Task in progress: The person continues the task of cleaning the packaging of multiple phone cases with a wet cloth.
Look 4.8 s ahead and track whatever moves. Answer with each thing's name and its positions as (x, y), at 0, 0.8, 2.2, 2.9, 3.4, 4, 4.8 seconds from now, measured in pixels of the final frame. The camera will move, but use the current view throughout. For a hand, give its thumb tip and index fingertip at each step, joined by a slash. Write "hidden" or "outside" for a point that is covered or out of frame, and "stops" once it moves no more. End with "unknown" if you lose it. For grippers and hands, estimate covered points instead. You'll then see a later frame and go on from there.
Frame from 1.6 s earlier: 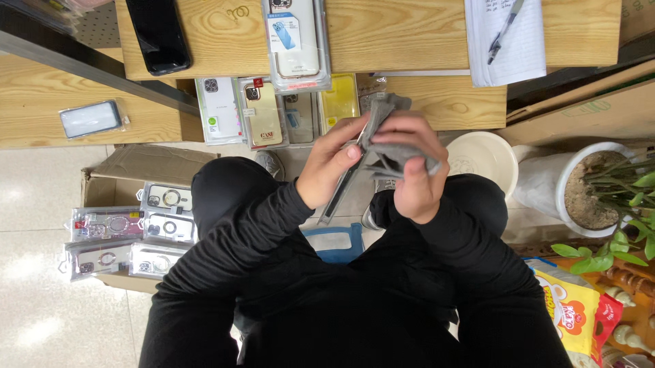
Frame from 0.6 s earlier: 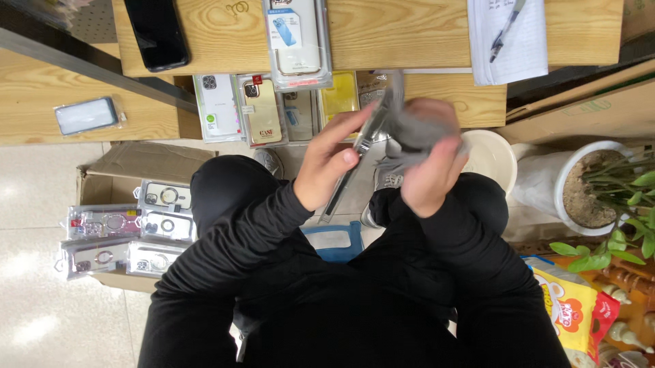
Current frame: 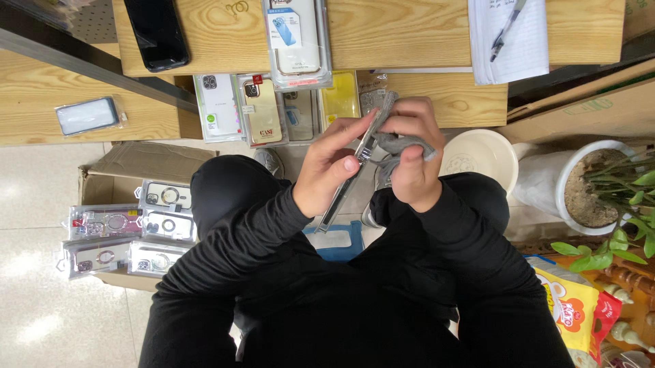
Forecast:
packaged dark green phone case: (351, 172) (334, 168) (331, 138) (246, 89) (327, 151) (327, 185) (315, 172)
gray cleaning cloth: (394, 143) (358, 130) (333, 143) (309, 166) (423, 89) (370, 127) (412, 147)
left hand: (357, 165)/(370, 117) (320, 122)/(367, 116) (284, 104)/(347, 96) (170, 61)/(246, 29) (300, 107)/(342, 93) (328, 140)/(372, 139) (286, 121)/(363, 135)
right hand: (423, 156)/(381, 133) (334, 200)/(324, 142) (311, 211)/(297, 166) (315, 204)/(300, 184) (442, 112)/(427, 118) (396, 171)/(357, 133) (468, 138)/(380, 115)

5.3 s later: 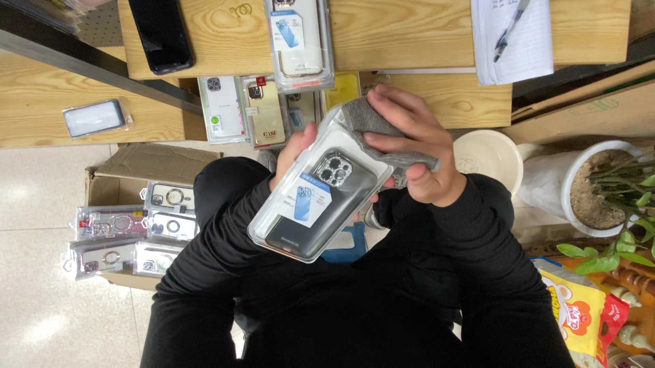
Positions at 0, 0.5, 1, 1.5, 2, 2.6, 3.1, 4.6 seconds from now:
packaged dark green phone case: (322, 184) (331, 191) (313, 178) (330, 188) (332, 179) (317, 173) (308, 155) (339, 168)
gray cleaning cloth: (381, 131) (391, 119) (372, 138) (374, 136) (392, 145) (395, 140) (414, 138) (409, 148)
left hand: (313, 131)/(382, 155) (338, 144)/(387, 167) (309, 114)/(367, 134) (351, 130)/(372, 145) (347, 122)/(381, 147) (302, 110)/(376, 147) (264, 100)/(350, 114) (358, 164)/(369, 110)
right hand: (420, 176)/(366, 145) (446, 130)/(381, 107) (419, 194)/(356, 147) (431, 162)/(363, 130) (447, 173)/(372, 130) (444, 165)/(367, 141) (465, 135)/(384, 128) (449, 141)/(378, 134)

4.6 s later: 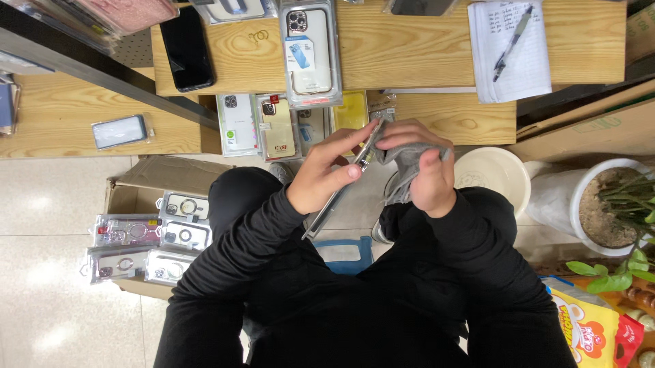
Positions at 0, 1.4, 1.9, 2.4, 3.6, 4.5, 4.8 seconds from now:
packaged dark green phone case: (343, 182) (343, 182) (345, 179) (344, 177) (301, 148) (256, 120) (325, 154)
gray cleaning cloth: (407, 164) (406, 170) (407, 175) (394, 172) (322, 211) (361, 177) (381, 154)
left hand: (360, 178)/(372, 130) (365, 185)/(375, 131) (370, 178)/(371, 129) (355, 158)/(364, 120) (273, 98)/(317, 101) (190, 111)/(252, 63) (271, 126)/(322, 102)
right hand: (442, 157)/(379, 151) (453, 156)/(386, 161) (452, 170)/(382, 166) (420, 195)/(370, 168) (324, 267)/(312, 233) (382, 168)/(351, 151) (403, 160)/(373, 128)

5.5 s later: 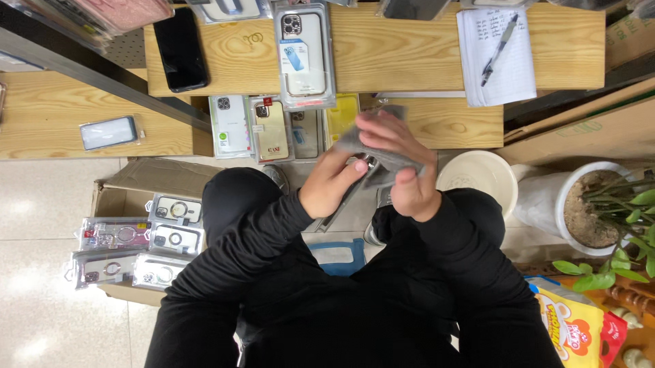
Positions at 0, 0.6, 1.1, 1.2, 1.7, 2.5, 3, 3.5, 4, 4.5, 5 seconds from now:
packaged dark green phone case: (350, 182) (352, 172) (346, 178) (342, 172) (336, 146) (318, 140) (287, 121) (326, 154) (284, 120) (314, 139) (320, 139)
gray cleaning cloth: (381, 151) (391, 139) (391, 139) (388, 139) (382, 139) (357, 163) (368, 178) (371, 164) (349, 202) (385, 152) (377, 148)
left hand: (367, 168)/(377, 144) (360, 175)/(374, 136) (353, 170)/(377, 134) (339, 155)/(376, 127) (285, 112)/(312, 118) (278, 101)/(300, 101) (247, 86)/(277, 80) (295, 111)/(318, 114) (252, 90)/(281, 83) (265, 101)/(291, 109) (267, 109)/(293, 121)
right hand: (419, 178)/(362, 137) (410, 132)/(371, 112) (413, 133)/(374, 106) (418, 120)/(377, 103) (378, 150)/(377, 113) (368, 193)/(343, 153) (410, 169)/(367, 150) (379, 180)/(359, 141) (368, 217)/(333, 186) (416, 141)/(390, 131) (382, 163)/(369, 125)

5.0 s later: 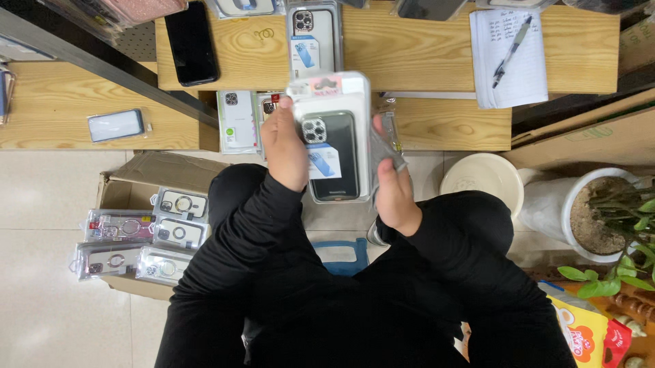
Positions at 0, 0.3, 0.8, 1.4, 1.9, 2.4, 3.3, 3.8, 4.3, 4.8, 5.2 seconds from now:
packaged dark green phone case: (331, 138) (283, 102) (294, 117) (292, 169) (306, 190) (313, 173) (302, 116) (348, 127) (370, 149) (353, 114) (368, 132)
gray cleaning cloth: (389, 148) (357, 171) (375, 160) (354, 195) (368, 186) (382, 162) (390, 158) (348, 171) (387, 137) (371, 163) (365, 163)
left hand: (278, 106)/(304, 119) (225, 83)/(244, 76) (283, 159)/(303, 87) (335, 220)/(290, 115) (340, 231)/(256, 136) (345, 212)/(267, 109) (306, 92)/(290, 70) (336, 132)/(342, 95) (379, 212)/(379, 130) (361, 144)/(354, 100) (346, 156)/(369, 119)
right hand: (393, 164)/(381, 126) (377, 167)/(357, 136) (395, 138)/(359, 118) (383, 155)/(319, 157) (387, 145)/(337, 137) (407, 129)/(359, 121) (397, 179)/(397, 185) (352, 224)/(336, 181) (391, 192)/(374, 141) (380, 227)/(360, 176) (363, 219)/(349, 172)

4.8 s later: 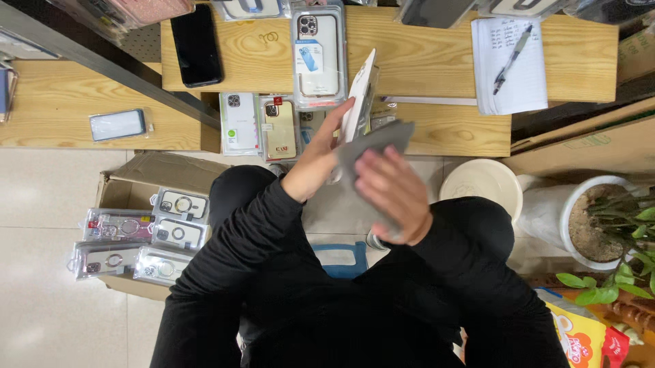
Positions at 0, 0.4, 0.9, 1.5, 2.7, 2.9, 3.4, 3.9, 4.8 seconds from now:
packaged dark green phone case: (356, 114) (370, 133) (381, 159) (407, 171) (379, 167) (345, 135) (348, 143) (375, 178) (361, 162)
gray cleaning cloth: (372, 164) (367, 163) (427, 128) (451, 113) (433, 107) (415, 130) (350, 161) (416, 102) (370, 137)
left hand: (363, 144)/(356, 102) (349, 156)/(371, 120) (379, 221)/(390, 135) (369, 234)/(405, 151) (345, 136)/(384, 146) (309, 110)/(352, 103) (310, 124)/(356, 120) (353, 148)/(387, 137) (330, 126)/(370, 133)
right hand: (381, 227)/(361, 176) (364, 218)/(351, 172) (425, 185)/(410, 134) (481, 124)/(431, 107) (457, 122)/(439, 112) (411, 189)/(400, 129) (327, 214)/(317, 165) (430, 114)/(423, 86) (346, 198)/(338, 144)

